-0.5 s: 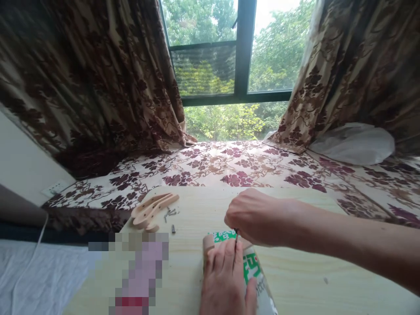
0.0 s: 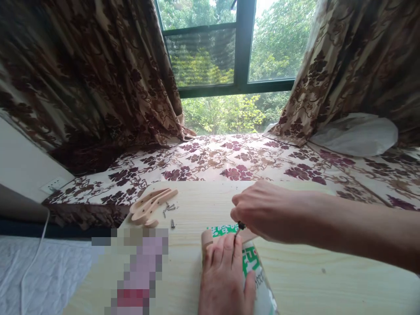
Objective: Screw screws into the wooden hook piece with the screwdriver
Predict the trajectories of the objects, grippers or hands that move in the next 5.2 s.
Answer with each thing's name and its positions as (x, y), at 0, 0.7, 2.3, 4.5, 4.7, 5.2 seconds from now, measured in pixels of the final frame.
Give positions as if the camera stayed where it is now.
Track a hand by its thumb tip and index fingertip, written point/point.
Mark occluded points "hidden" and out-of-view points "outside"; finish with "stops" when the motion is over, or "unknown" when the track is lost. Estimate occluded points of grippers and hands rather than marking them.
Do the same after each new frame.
black-handled screwdriver: (241, 225) hidden (236, 223) hidden hidden (277, 219)
wooden hook piece: (227, 239) (216, 239) (226, 238) hidden hidden (234, 240)
right hand: (252, 218)/(252, 226) (245, 227)/(247, 234) (246, 212)/(246, 222) unknown

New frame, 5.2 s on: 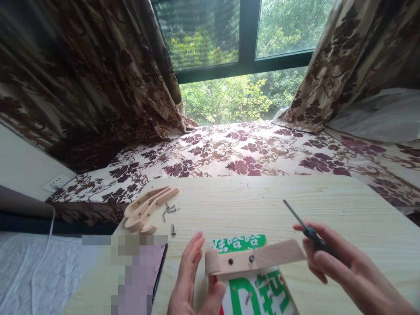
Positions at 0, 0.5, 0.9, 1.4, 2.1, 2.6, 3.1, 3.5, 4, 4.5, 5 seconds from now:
black-handled screwdriver: (311, 234) (327, 267) (312, 260) (299, 249) (306, 229) (296, 235) (317, 230) (286, 255) (282, 259) (273, 257) (261, 256)
left hand: (211, 274)/(200, 246) outside/(263, 283) (281, 313)/(259, 260) outside/(259, 256) outside/(255, 295) unknown
right hand: (308, 245)/(293, 231) (341, 290)/(308, 257) (320, 272)/(302, 255) (305, 257)/(290, 243) (309, 237)/(297, 225) (297, 242)/(288, 233) (325, 241)/(316, 226) (295, 263)/(282, 265) (299, 267)/(301, 282) (293, 262)/(297, 277) (278, 257)/(280, 268)

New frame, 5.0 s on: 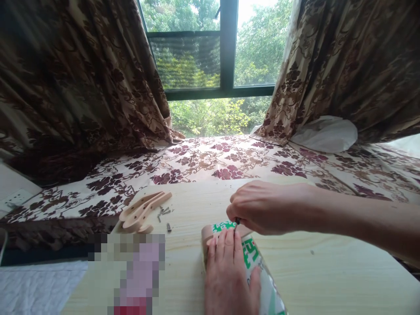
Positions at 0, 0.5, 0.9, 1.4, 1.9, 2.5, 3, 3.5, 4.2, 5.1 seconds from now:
black-handled screwdriver: (238, 220) (238, 211) (237, 216) (237, 221) (236, 216) (236, 214) stops
right hand: (247, 218)/(249, 226) (243, 214)/(237, 215) (246, 211)/(246, 216) (247, 211)/(251, 221) (246, 211)/(240, 219) (245, 211)/(240, 217) (241, 211)/(238, 215) (236, 213)/(232, 209) (238, 214)/(239, 219) (238, 214)/(237, 212)

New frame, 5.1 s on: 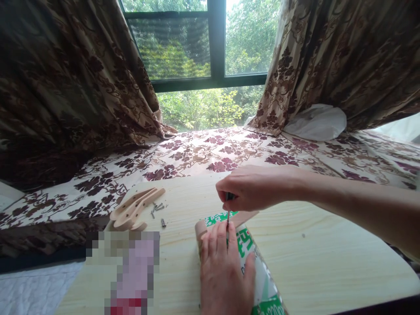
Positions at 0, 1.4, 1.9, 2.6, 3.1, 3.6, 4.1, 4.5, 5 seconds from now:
black-handled screwdriver: (229, 202) (230, 203) (229, 201) (230, 199) (232, 189) stops
wooden hook piece: (224, 225) (226, 224) (226, 223) (226, 224) (225, 209) stops
left hand: (245, 252)/(233, 224) (247, 253)/(233, 224) (247, 253)/(234, 224) (252, 250)/(233, 223) (246, 230)/(234, 208) (243, 232)/(233, 208) (244, 233)/(235, 208) (249, 231)/(235, 208) (251, 231)/(236, 208)
right hand: (230, 205)/(229, 203) (235, 202)/(229, 206) (231, 202)/(224, 201) (232, 197)/(236, 200) (234, 185)/(232, 186) (228, 188)/(233, 189) (228, 183)/(238, 186) (226, 185)/(236, 189) (227, 187)/(238, 190)

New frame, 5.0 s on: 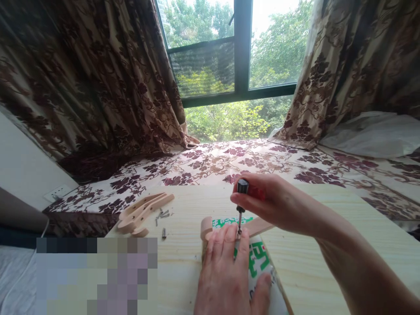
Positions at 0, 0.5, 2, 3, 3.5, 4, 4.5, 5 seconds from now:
left hand: (267, 271)/(248, 231) (264, 271)/(247, 231) (266, 271)/(248, 232) (261, 275)/(248, 234) (258, 273)/(247, 233) (257, 271)/(246, 233) stops

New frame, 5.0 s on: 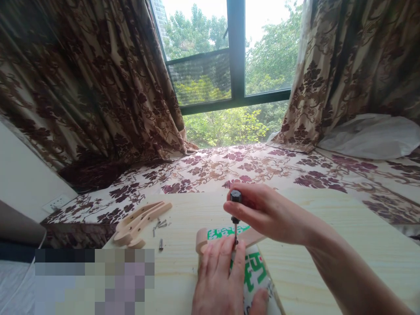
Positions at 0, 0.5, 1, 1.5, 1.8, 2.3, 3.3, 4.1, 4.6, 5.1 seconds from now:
black-handled screwdriver: (236, 214) (237, 210) (236, 213) (234, 216) (235, 211) (235, 209) (234, 210) (234, 210) (241, 207) (241, 203)
wooden hook piece: (232, 242) (232, 242) (232, 241) (231, 241) (231, 241) (232, 241) (232, 242) (233, 240) (237, 233) (236, 230)
metal screw: (236, 242) (235, 242) (234, 241) (234, 241) (234, 241) (235, 242) (235, 243) (235, 241) (238, 238) (240, 231)
left hand: (254, 285)/(243, 244) (255, 286)/(241, 243) (257, 285)/(240, 242) (261, 287)/(241, 243) (256, 283)/(240, 242) (252, 287)/(243, 244) (252, 288)/(242, 243) (259, 287)/(243, 243) (267, 269)/(248, 234) (254, 260)/(245, 229)
right hand: (226, 208)/(241, 218) (227, 200)/(243, 209) (227, 206)/(242, 215) (230, 212)/(242, 222) (226, 205)/(238, 212) (226, 202)/(239, 209) (227, 204)/(238, 213) (228, 207)/(239, 215) (234, 201)/(242, 209) (236, 197)/(243, 204)

